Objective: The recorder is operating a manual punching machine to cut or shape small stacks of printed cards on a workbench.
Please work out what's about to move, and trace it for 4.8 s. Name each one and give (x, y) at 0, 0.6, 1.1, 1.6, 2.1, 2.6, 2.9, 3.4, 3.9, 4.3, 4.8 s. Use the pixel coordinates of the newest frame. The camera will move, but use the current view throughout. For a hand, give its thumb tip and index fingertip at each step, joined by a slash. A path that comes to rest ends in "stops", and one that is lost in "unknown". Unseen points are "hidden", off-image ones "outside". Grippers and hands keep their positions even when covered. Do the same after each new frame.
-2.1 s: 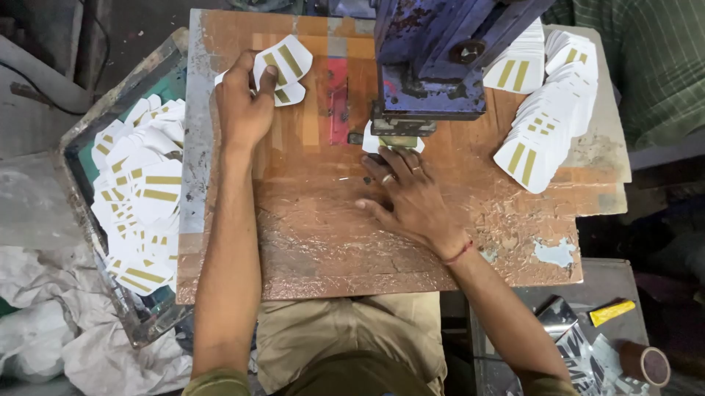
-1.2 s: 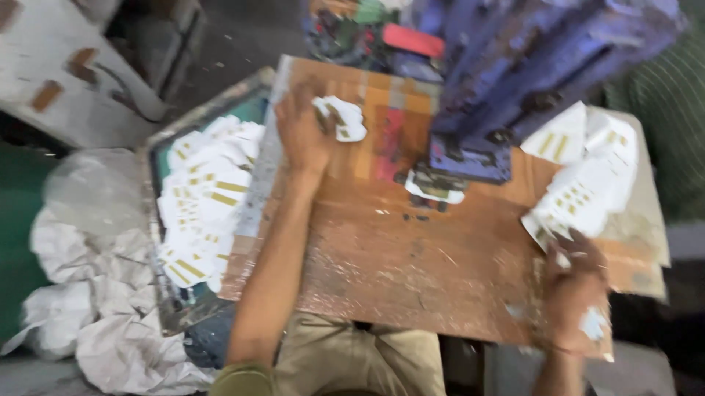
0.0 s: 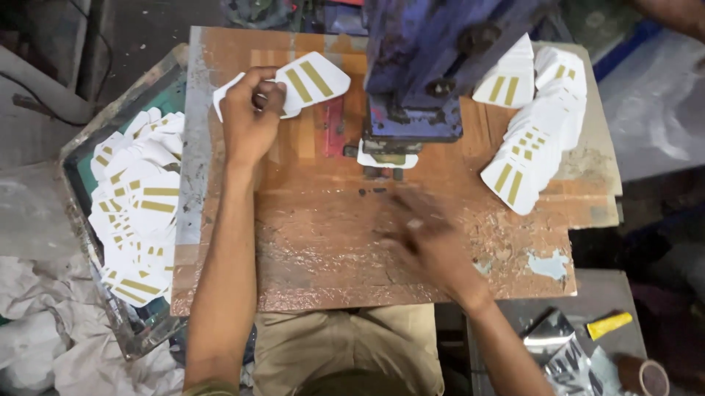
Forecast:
white card with gold stripes: (313, 80) (300, 94) (287, 97) hidden hidden hidden hidden hidden hidden hidden hidden
white card with gold stripes: (388, 157) (388, 157) (388, 157) (310, 103) (275, 97) (268, 102) (268, 102) hidden hidden hidden hidden
white card with gold stripes: (510, 185) (432, 207) (441, 184) (390, 156) (390, 163) (390, 163) (383, 148) (314, 76) (299, 75) (277, 89) (277, 89)
white card with gold stripes: hidden (513, 188) (513, 188) (513, 188) (512, 182) (416, 207) (441, 159) (389, 160) (389, 160) (389, 160) (333, 100)
white card with gold stripes: hidden hidden hidden hidden hidden (510, 187) (510, 187) (510, 187) (508, 182) (407, 208) (394, 158)
left hand: (279, 87)/(279, 73) (279, 94)/(276, 77) (358, 148)/(363, 146) (300, 106)/(283, 97) (264, 93)/(255, 88) (353, 149)/(352, 112) (358, 144)/(358, 139) (283, 84)/(282, 72) (269, 88)/(269, 69) (351, 143)/(350, 108) (302, 97)/(310, 85)
right hand: (383, 241)/(388, 199) (435, 236)/(440, 219) (400, 256)/(417, 203) (360, 220)/(370, 176) (502, 197)/(512, 184) (387, 279)/(397, 231) (397, 219)/(414, 169) (374, 235)/(381, 189) (517, 191)/(522, 182) (383, 272)/(392, 230) (373, 209)/(380, 169)

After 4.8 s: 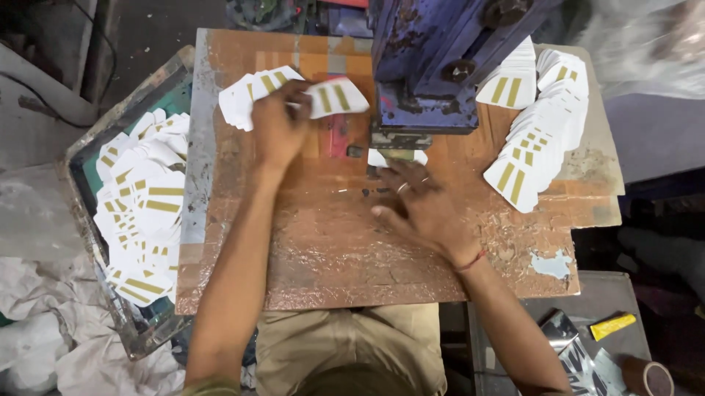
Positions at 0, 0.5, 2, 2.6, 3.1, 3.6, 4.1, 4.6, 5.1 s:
stack of white gold-striped cards: (256, 97) (256, 97) (254, 111) (245, 118) (149, 137) (157, 127) (163, 119) (63, 128) (129, 146)
white card with gold stripes: (335, 99) (292, 78) hidden hidden hidden hidden hidden hidden hidden
white card with gold stripes: (512, 184) (512, 184) (401, 213) (393, 219) (403, 205) (403, 208) (398, 211) (399, 212) (413, 205)
left hand: (305, 97)/(313, 84) (266, 84)/(264, 69) (279, 96)/(237, 62) (281, 111)/(253, 89) (160, 126)/(128, 121) (182, 116)/(149, 106) (191, 113)/(157, 101) (90, 110)/(90, 102) (112, 144)/(102, 133)
right hand: (376, 209)/(383, 169) (456, 208)/(466, 191) (405, 230)/(408, 219) (387, 270)/(395, 266) (416, 224)/(419, 208) (417, 224)/(421, 211) (415, 228)/(417, 214) (418, 227)/(423, 215) (420, 231)/(423, 217)

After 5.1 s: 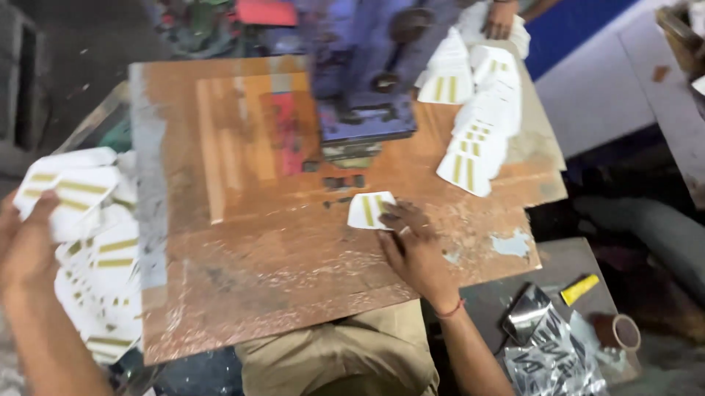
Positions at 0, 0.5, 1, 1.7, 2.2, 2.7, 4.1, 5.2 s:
stack of white gold-striped cards: (70, 194) (79, 195) (7, 230) (46, 195) (107, 135) (74, 132) (174, 112) (170, 99)
white card with gold stripes: (371, 210) (375, 214) (381, 205) (387, 204) (385, 206) (382, 206) (382, 207) (392, 151)
left hand: (51, 196)/(38, 185) (60, 194)/(48, 181) outside (13, 201)/(12, 193) (95, 140)/(68, 120) (57, 139)/(31, 114) (161, 113)/(140, 92) (247, 99)/(227, 68)
right hand: (384, 234)/(385, 220) (384, 233)/(391, 225) (380, 229)/(387, 221) (381, 226)/(393, 220) (381, 228)/(393, 222) (380, 227)/(389, 219) (384, 227)/(391, 218) (362, 210)/(375, 161)

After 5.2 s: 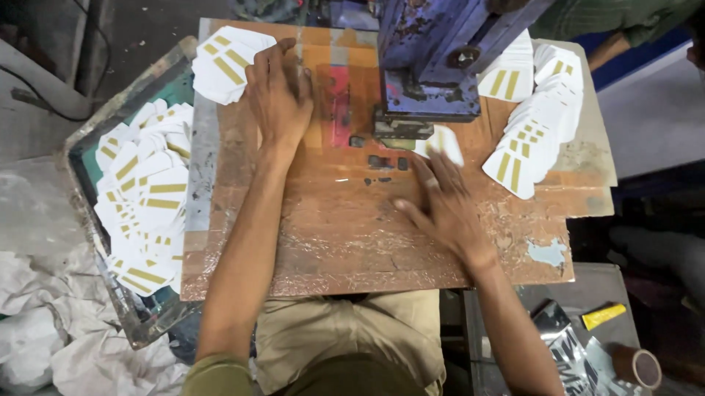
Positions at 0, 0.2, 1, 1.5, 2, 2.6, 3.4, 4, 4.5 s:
white card with gold stripes: (438, 144) (397, 141) (396, 152) (396, 152) (379, 140) (309, 71) (273, 84) hidden hidden
white card with gold stripes: (510, 173) (510, 173) (511, 180) (420, 191) (431, 156) (389, 154) (389, 154) (306, 81) (283, 84)
white card with gold stripes: hidden hidden hidden (498, 188) (498, 188) (498, 188) (414, 195) (401, 157) (389, 155)
left hand: (303, 75)/(289, 42) (302, 83)/(290, 52) (300, 85)/(292, 52) (335, 116)/(332, 87) (353, 137)/(363, 118) (279, 80)/(275, 67) (349, 137)/(352, 104) (279, 93)/(280, 82) (303, 106)/(295, 82)
right hand: (401, 199)/(422, 152) (373, 199)/(381, 157) (504, 191)/(519, 169) (413, 224)/(419, 206) (396, 215)/(414, 168) (452, 211)/(459, 211) (385, 266)/(396, 220) (369, 210)/(381, 171) (359, 227)/(368, 180)

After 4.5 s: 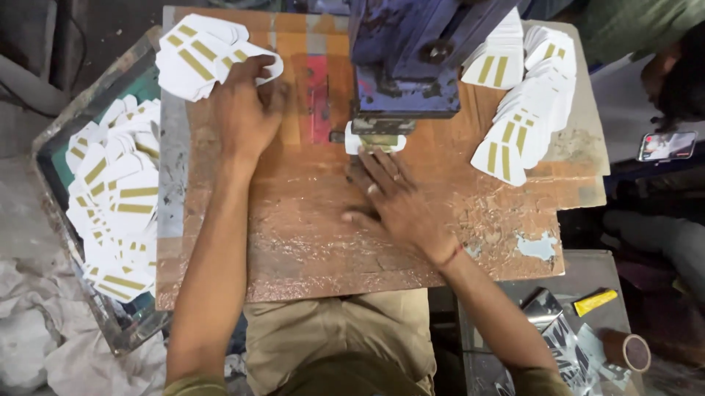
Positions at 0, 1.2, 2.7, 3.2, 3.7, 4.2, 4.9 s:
white card with gold stripes: (374, 140) (378, 138) (255, 60) (249, 54) stops
white card with gold stripes: (499, 162) (505, 152) (376, 133) (376, 129) (376, 129) (366, 116) (281, 85)
white card with gold stripes: hidden hidden (503, 154) (480, 152) (395, 181) (400, 169) (383, 129)
left hand: (281, 87)/(270, 60) (269, 75)/(260, 46) (230, 67)/(205, 34) (248, 67)/(219, 29) (333, 117)/(332, 88) (338, 104)/(336, 97) (266, 72)/(260, 60)
right hand: (344, 217)/(353, 166) (466, 177)/(471, 152) (346, 200)/(354, 160) (481, 167)/(487, 143) (401, 202)/(397, 188) (374, 238)/(382, 190) (362, 210)/(366, 164)

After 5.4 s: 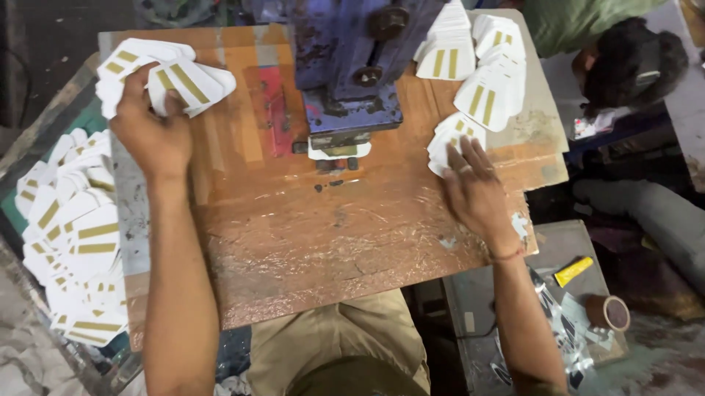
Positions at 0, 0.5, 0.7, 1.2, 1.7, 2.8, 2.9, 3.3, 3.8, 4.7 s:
white card with gold stripes: (185, 88) (170, 98) (170, 98) hidden hidden hidden hidden hidden hidden hidden
white card with gold stripes: (339, 150) (339, 150) (338, 151) (215, 89) (207, 85) hidden hidden hidden hidden hidden
white card with gold stripes: (449, 157) (367, 198) (380, 184) (344, 151) (340, 150) (224, 85) (226, 90) (223, 80) (206, 82) hidden
white card with gold stripes: hidden (449, 179) (449, 179) (449, 179) (450, 159) (342, 147) (343, 150) (340, 151) (340, 151) (216, 89)
white card with gold stripes: hidden hidden hidden hidden hidden (460, 166) (460, 166) (447, 159) (371, 189) (343, 152)
left hand: (173, 93)/(156, 66) (289, 144)/(285, 108) (303, 147)/(307, 136) (194, 99)/(168, 64) (212, 97)/(186, 69) (195, 93)/(189, 80) (197, 98)/(190, 86) (189, 92)/(185, 82) (233, 107)/(228, 81) (191, 105)/(157, 64)
right hand: (450, 171)/(456, 158) (359, 247)/(364, 216) (357, 265)/(361, 212) (318, 219)/(322, 177) (458, 173)/(456, 164) (320, 217)/(323, 171) (320, 212)/(325, 172) (447, 172)/(453, 157) (366, 228)/(370, 204) (322, 229)/(324, 181)

